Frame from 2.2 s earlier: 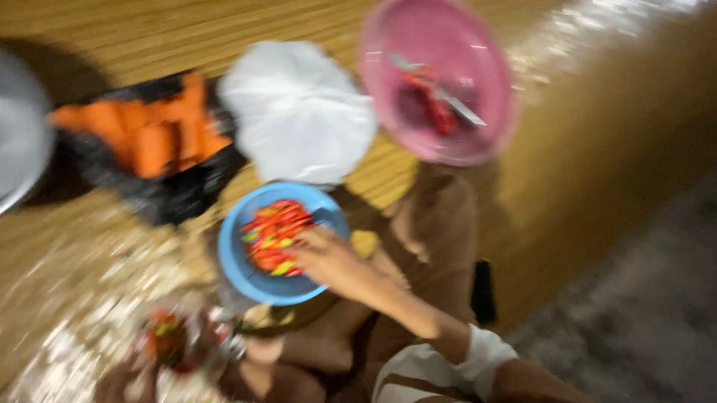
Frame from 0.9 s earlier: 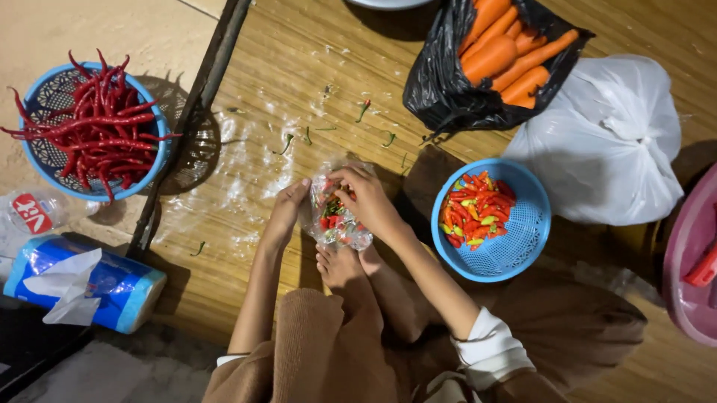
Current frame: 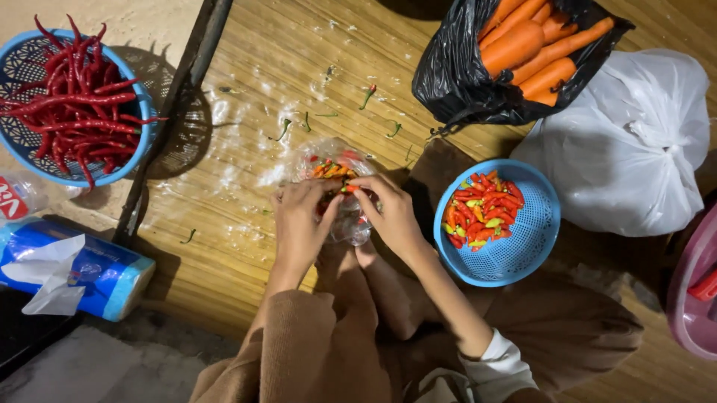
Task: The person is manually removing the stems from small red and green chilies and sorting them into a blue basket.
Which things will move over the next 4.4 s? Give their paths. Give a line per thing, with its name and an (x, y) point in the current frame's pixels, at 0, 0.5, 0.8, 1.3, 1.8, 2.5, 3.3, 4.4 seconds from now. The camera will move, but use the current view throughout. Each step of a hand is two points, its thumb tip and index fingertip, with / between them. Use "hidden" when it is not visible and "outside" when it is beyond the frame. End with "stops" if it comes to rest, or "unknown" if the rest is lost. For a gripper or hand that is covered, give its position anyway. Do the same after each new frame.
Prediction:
clear plastic bag of chilies: (334, 185) (334, 185) (344, 195) (344, 208) (352, 194) stops
small red chili: hidden hidden hidden (348, 197) (386, 215) hidden hidden hidden
small yellowish chili: hidden hidden hidden hidden hidden hidden (395, 238) (453, 229)
left hand: (343, 200)/(339, 189) (319, 164)/(297, 142) (317, 165)/(315, 168) (322, 184)/(330, 192) (372, 222)/(369, 217) (318, 199)/(310, 188) (383, 239)/(382, 234) (383, 237)/(381, 232)
right hand: (356, 192)/(349, 182) (463, 210)/(456, 202) (437, 227)/(435, 207) (341, 199)/(346, 189) (383, 221)/(382, 209) (471, 225)/(479, 208) (399, 239)/(399, 232) (466, 224)/(461, 221)

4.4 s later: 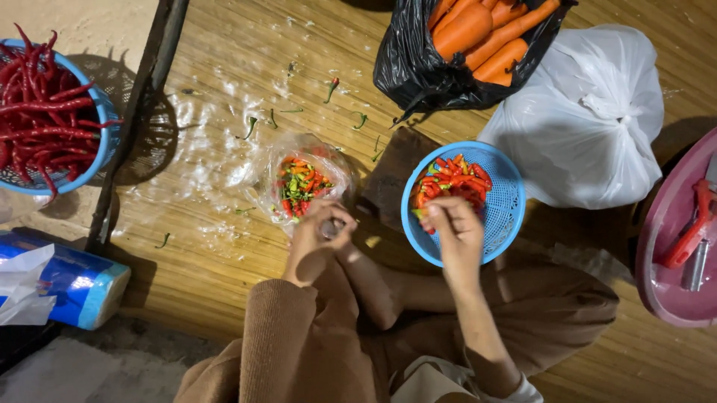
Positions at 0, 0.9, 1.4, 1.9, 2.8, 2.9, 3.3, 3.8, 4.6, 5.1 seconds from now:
plump orange chili: hidden (343, 205) (397, 243) hidden hidden hidden hidden hidden hidden hidden
slim orange chili: hidden hidden hidden hidden (387, 233) (398, 230) (415, 232) (459, 205) hidden hidden
left hand: (354, 227)/(352, 222) (325, 217)/(326, 212) (386, 255)/(388, 253) (306, 183)/(286, 174) (372, 247)/(368, 241) (382, 247)/(376, 242) (388, 247)/(392, 239) (293, 169)/(292, 168) (293, 200)/(287, 195) (379, 226)/(373, 213)
right hand: (432, 207)/(427, 205) (368, 224)/(371, 203) (403, 232)/(397, 234) (457, 206)/(458, 202) (383, 244)/(385, 224) (390, 238)/(393, 229) (426, 225)/(416, 225) (448, 207)/(446, 199) (457, 204)/(458, 193) (386, 225)/(387, 216)

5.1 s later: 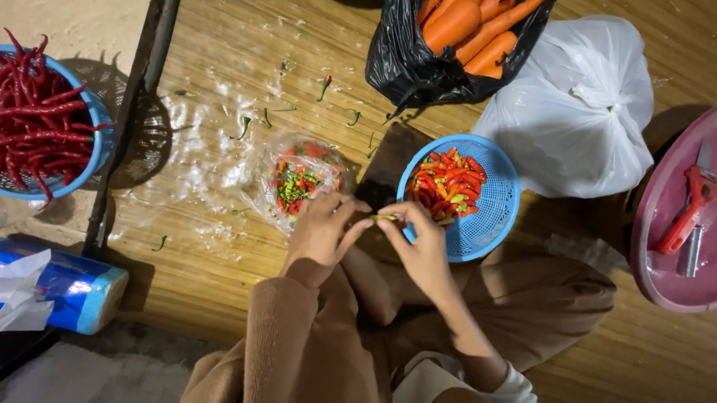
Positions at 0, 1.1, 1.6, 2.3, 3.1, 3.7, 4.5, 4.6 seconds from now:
clear plastic bag of chilies: (299, 182) (299, 182) (299, 182) (299, 182) (299, 191) (288, 193) (274, 193) (268, 192)
slim green chili: (387, 217) (432, 199) hidden hidden hidden hidden hidden hidden
left hand: (371, 224)/(365, 211) (287, 184)/(280, 169) (289, 189)/(285, 185) (357, 237)/(359, 230) (278, 194)/(254, 184) (279, 211)/(276, 206) (255, 201)/(245, 164) (248, 181)/(248, 151)
right hand: (378, 224)/(378, 214) (436, 208)/(436, 198) (434, 206)/(434, 195) (389, 226)/(382, 223) (319, 192)/(337, 212) (338, 169)/(332, 155) (324, 196)/(328, 169) (324, 192)/(322, 150)

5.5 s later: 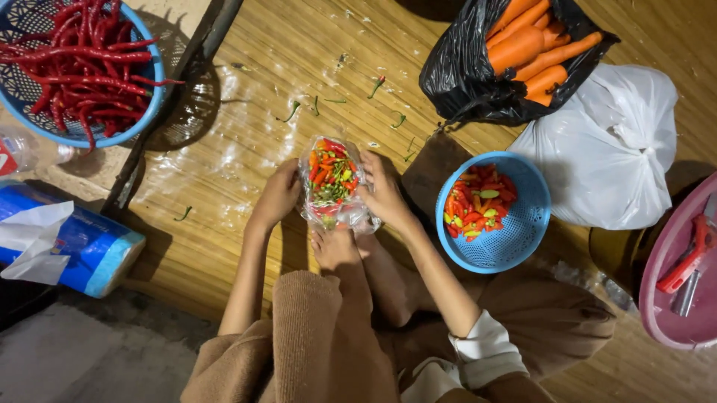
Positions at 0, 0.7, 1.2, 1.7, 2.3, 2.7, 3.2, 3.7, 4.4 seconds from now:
small orange-red chili: hidden (326, 182) (397, 233) hidden hidden hidden hidden hidden hidden
pale yellow-green chili: hidden hidden hidden hidden (381, 201) (409, 228) (419, 245) (494, 225) hidden
left hand: (300, 184)/(308, 165) (315, 187)/(306, 186) (386, 231)/(390, 226) (334, 162)/(335, 154) (359, 205)/(357, 202) (384, 227)/(383, 220) (403, 249)/(404, 244) (351, 194)/(345, 196) (399, 222)/(396, 222)
right hand: (358, 190)/(361, 153) (384, 208)/(384, 183) (403, 225)/(396, 227) (483, 206)/(482, 201) (407, 226)/(420, 202) (401, 232)/(413, 221) (426, 249)/(425, 244) (482, 226)/(487, 217) (442, 233)/(455, 210)

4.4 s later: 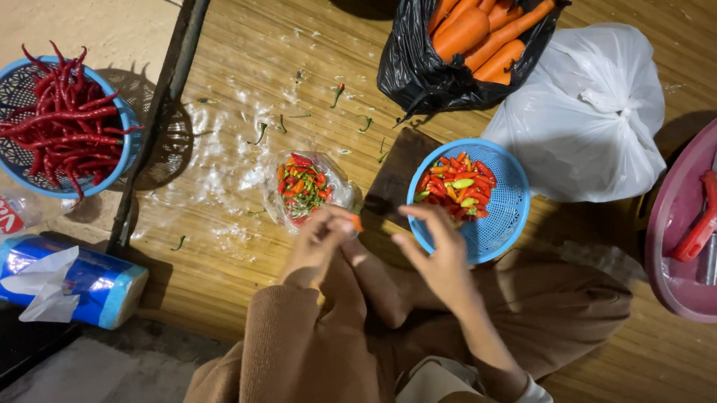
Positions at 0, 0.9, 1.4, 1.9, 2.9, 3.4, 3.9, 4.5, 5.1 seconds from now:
small orange chili: (356, 223) (404, 247) (455, 210) hidden hidden hidden hidden hidden hidden
pointed red chili: hidden hidden hidden (365, 198) (463, 202) hidden hidden hidden hidden
small red chili: hidden hidden hidden hidden hidden hidden (368, 215) (402, 229) (414, 227)
left hand: (358, 228)/(355, 229) (374, 256)/(378, 259) (310, 175)/(309, 175) (352, 190)/(347, 184) (317, 208)/(312, 196) (298, 179)/(290, 172) (357, 215)/(349, 211) (392, 234)/(386, 236) (364, 211)/(367, 209)
right hand: (394, 234)/(400, 209) (405, 244)/(399, 244) (450, 216)/(448, 206) (438, 217)/(443, 197) (461, 206)/(464, 196) (450, 210)/(456, 196) (363, 228)/(370, 209) (411, 222)/(405, 223) (420, 225)/(414, 218)

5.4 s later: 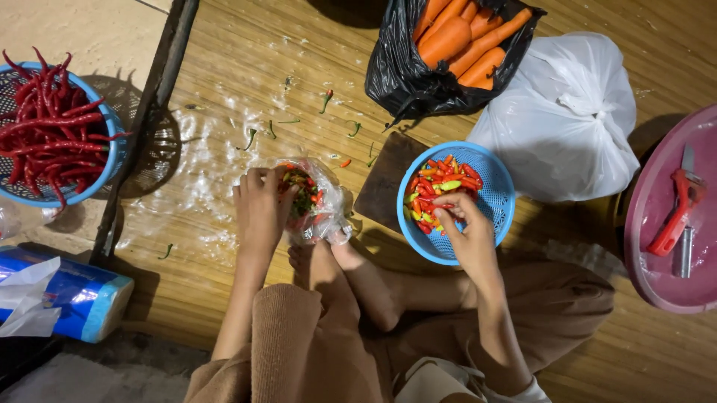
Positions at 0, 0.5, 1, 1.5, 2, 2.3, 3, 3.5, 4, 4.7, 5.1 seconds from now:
tiny orange-red chili: (345, 163) (374, 192) (404, 221) hidden hidden hidden hidden hidden hidden hidden hidden
small red chili: hidden hidden hidden hidden hidden (336, 202) (388, 237) (390, 233) (452, 203) hidden hidden
red chili with green stem: hidden hidden hidden hidden hidden hidden hidden hidden hidden (374, 219) (315, 213)
left hand: (298, 189)/(282, 175) (332, 159)/(336, 159) (401, 220)/(389, 220) (281, 199)/(283, 197) (299, 197)/(290, 189) (325, 206)/(332, 200) (378, 243)/(380, 240) (360, 232)/(363, 233) (297, 191)/(287, 184) (357, 205)/(354, 200) (300, 207)/(291, 205)
right hand: (434, 212)/(432, 204) (426, 206)/(420, 202) (400, 222)/(406, 221) (433, 208)/(434, 197) (426, 210)/(425, 201) (408, 217)/(410, 200) (392, 235)/(390, 229) (398, 231)/(391, 225) (450, 203)/(450, 194) (381, 232)/(384, 210) (345, 227)/(345, 213)

